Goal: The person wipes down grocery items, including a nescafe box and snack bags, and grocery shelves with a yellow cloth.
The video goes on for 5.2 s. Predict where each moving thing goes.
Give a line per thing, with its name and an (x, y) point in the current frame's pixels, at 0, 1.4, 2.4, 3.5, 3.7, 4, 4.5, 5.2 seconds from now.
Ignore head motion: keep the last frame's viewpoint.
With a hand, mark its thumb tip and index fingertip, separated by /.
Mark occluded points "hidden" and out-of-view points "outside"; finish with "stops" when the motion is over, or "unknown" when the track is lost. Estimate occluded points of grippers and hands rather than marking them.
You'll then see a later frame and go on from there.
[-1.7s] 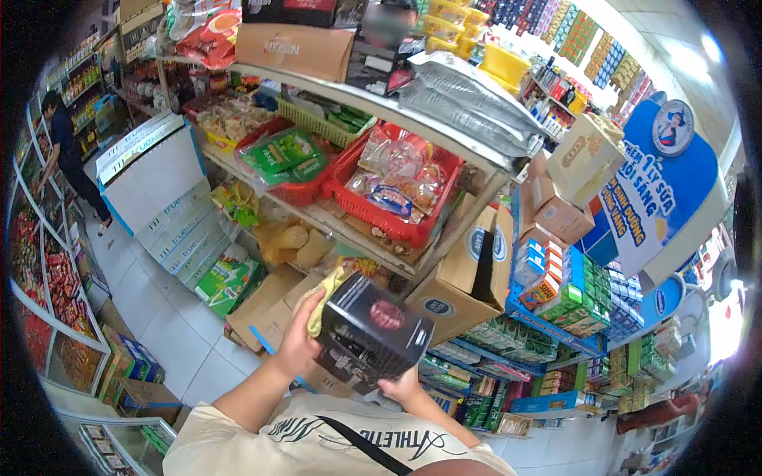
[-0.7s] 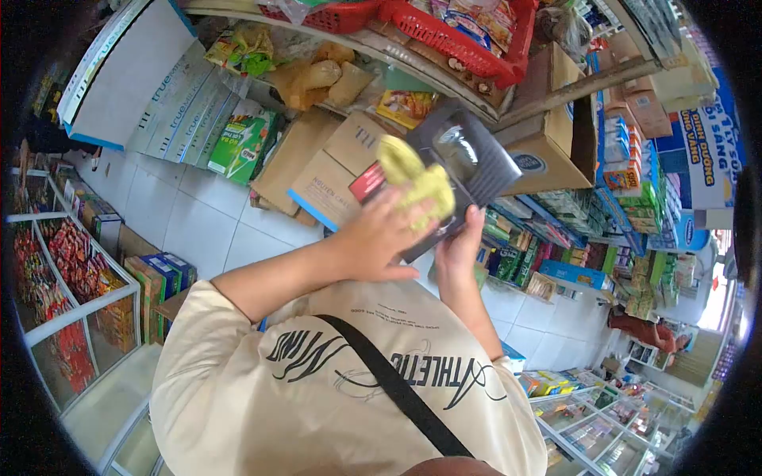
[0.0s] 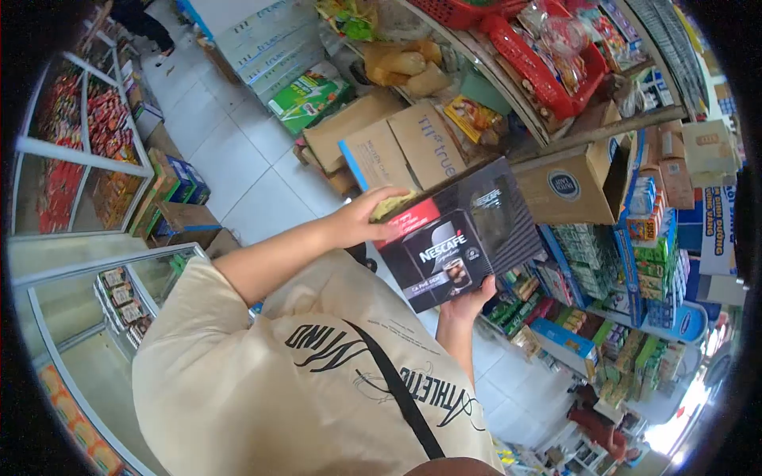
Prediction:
yellow cloth: (391, 203) (270, 71) hidden hidden hidden outside outside (337, 38)
black Nescafe gift box: (458, 236) (352, 71) (494, 156) (655, 48) hidden hidden hidden hidden
black Nescafe gift box: hidden hidden hidden hidden outside outside outside (408, 23)
left hand: (395, 233)/(404, 190) (304, 40)/(322, 50) unknown
right hand: (496, 281)/(468, 254) (402, 91)/(423, 45) (492, 212)/(552, 217) unknown

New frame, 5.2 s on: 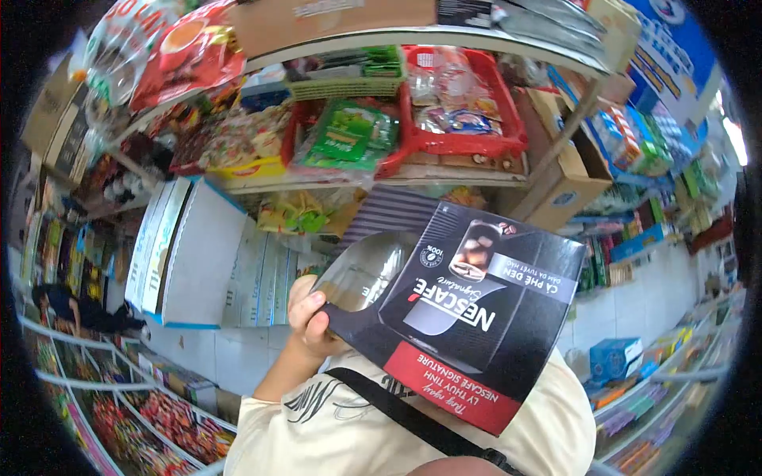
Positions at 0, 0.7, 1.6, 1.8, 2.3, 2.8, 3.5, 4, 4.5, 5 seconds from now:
yellow cloth: (383, 320) (494, 259) (505, 214) (430, 219) (474, 208) (483, 224) (496, 246) (524, 235) (485, 258) (483, 205)
black Nescafe gift box: (452, 303) (437, 285) (441, 278) (449, 277) (457, 278) (450, 278) (428, 268) (434, 239) (431, 211) (415, 212)
left hand: (368, 315)/(322, 311) (397, 333)/(385, 282) (364, 288)/(382, 269) (375, 290)/(395, 286) (375, 284)/(404, 286) (370, 285)/(397, 284) (364, 273)/(390, 272) (360, 280)/(349, 221) (354, 265)/(388, 240) (361, 267)/(341, 232)
right hand: (446, 263)/(438, 254) (499, 247)/(487, 243) (540, 213)/(511, 213) (455, 238)/(439, 237) (495, 214)/(484, 212) (488, 240)/(471, 240) (489, 274)/(487, 251) (516, 263)/(519, 240) (453, 290)/(462, 276) (455, 236)/(450, 219)

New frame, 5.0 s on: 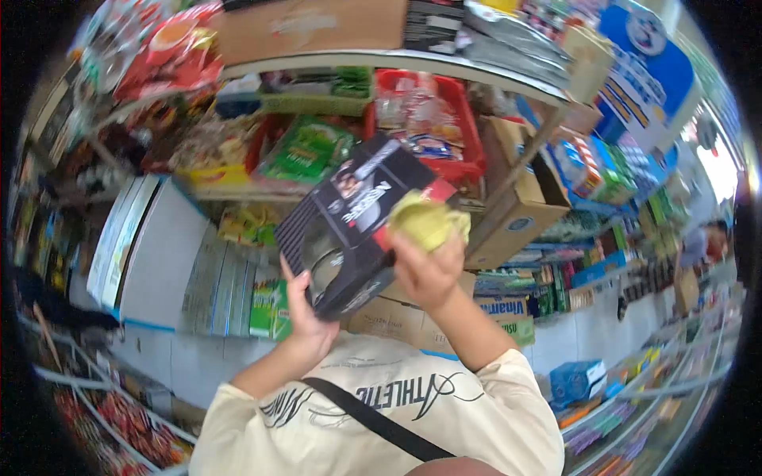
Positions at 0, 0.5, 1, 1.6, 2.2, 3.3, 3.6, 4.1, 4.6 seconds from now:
yellow cloth: (426, 221) (370, 229) (337, 249) (347, 262) (371, 264) (362, 261) (335, 302) (347, 261) hidden
black Nescafe gift box: (363, 226) (361, 282) (377, 301) (387, 310) (383, 314) (393, 306) (392, 300) (386, 303) (371, 310)
left hand: (307, 275)/(292, 241) (332, 301)/(310, 260) (352, 307)/(335, 267) (368, 318)/(355, 269) (355, 264)/(363, 259) (359, 292)/(362, 264) (334, 317)/(338, 296) (348, 282)/(350, 260) unknown
right hand: (398, 251)/(392, 232) (380, 244)/(376, 234) (348, 270)/(344, 258) (354, 255)/(363, 258) (357, 241)/(363, 216) (398, 259)/(389, 275) (400, 259)/(393, 272) (390, 261)/(386, 269) (376, 265)/(380, 263)

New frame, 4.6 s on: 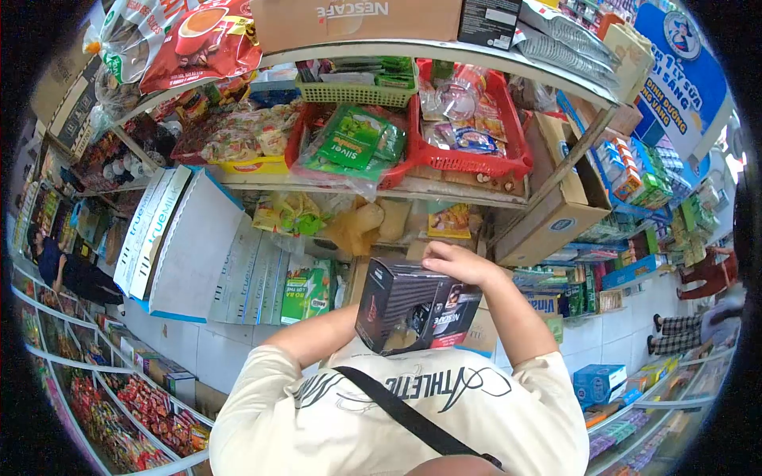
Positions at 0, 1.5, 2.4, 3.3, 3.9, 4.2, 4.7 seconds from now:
yellow cloth: hidden hidden hidden (272, 270) (276, 271) (291, 274) (313, 288)
black Nescafe gift box: (417, 309) (438, 273) (412, 258) outside outside outside outside
small black Cafe Pho box: (488, 23) (488, 23) (488, 23) (488, 23) (488, 23) (488, 23) (508, 19)
right hand: (425, 264)/(427, 261) (466, 290)/(513, 304) (462, 243)/(481, 235) unknown

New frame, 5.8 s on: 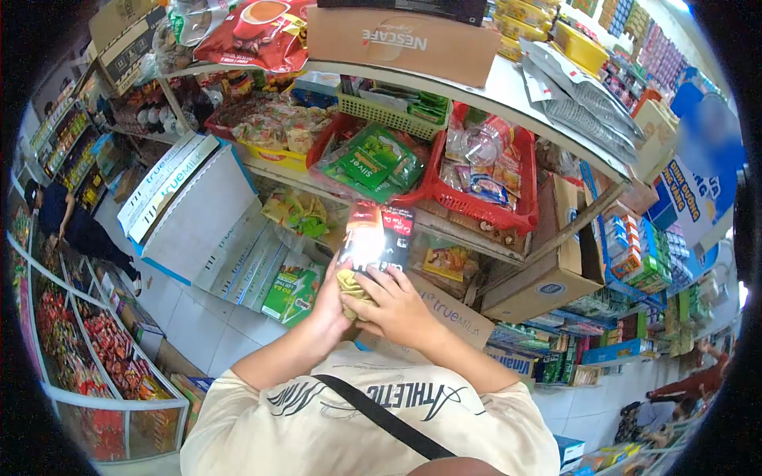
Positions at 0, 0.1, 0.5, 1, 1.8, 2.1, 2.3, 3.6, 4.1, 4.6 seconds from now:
yellow cloth: (351, 292) (357, 297) (410, 272) (393, 274) (402, 265) (367, 287) (356, 287) (267, 279) (250, 273) (224, 250)
small black Cafe Pho box: (377, 242) (378, 244) (373, 277) (380, 303) (364, 306) (319, 292) (314, 307) (278, 314) (251, 310) (299, 277)
left hand: (349, 262)/(357, 252) (352, 266)/(359, 256) (377, 310)/(352, 270) (387, 325)/(358, 277) (350, 323)/(332, 288) (282, 284)/(288, 272) (276, 302)/(284, 275) (225, 285)/(260, 277) (210, 280)/(240, 270) (197, 232)/(210, 223)
right hand: (365, 319)/(357, 296) (369, 314)/(361, 296) (416, 287)/(423, 266) (398, 281)/(397, 263) (403, 261)/(391, 257) (371, 295)/(370, 271) (354, 294)/(358, 269) (258, 317)/(260, 288) (257, 330)/(261, 284) (296, 294)/(323, 267)

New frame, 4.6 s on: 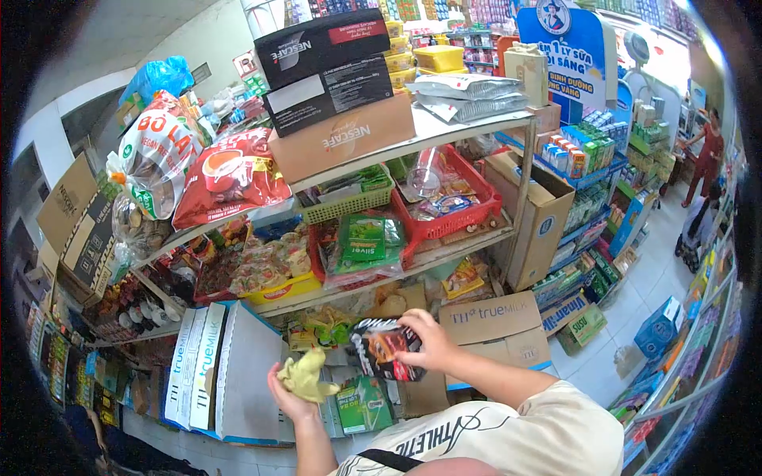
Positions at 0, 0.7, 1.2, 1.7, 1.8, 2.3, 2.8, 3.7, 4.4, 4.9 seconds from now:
yellow cloth: (307, 376) (364, 364) (361, 360) (297, 350) (311, 354) (308, 347) (324, 396) (362, 403) (474, 335) (459, 356)
small black Cafe Pho box: (387, 349) (393, 368) (363, 349) (342, 360) (342, 352) (354, 350) (456, 154) (415, 111) (432, 112) (432, 112)
left hand: (273, 377)/(278, 364) (414, 398)/(394, 366) (398, 395)/(396, 376) (287, 375)/(286, 352) (315, 372)/(324, 349) (300, 357)/(313, 337) (298, 390)/(311, 380) (336, 398)/(351, 387) (460, 348)/(447, 340) (329, 308)/(306, 302)
right hand: (399, 357)/(401, 324) (397, 359)/(400, 335) (379, 348)/(387, 326) (368, 382)/(385, 349) (370, 375)/(388, 342) (384, 373)/(388, 341) (483, 160)/(512, 135) (410, 114)/(420, 81) (475, 334)/(465, 326) (462, 352)/(454, 349)

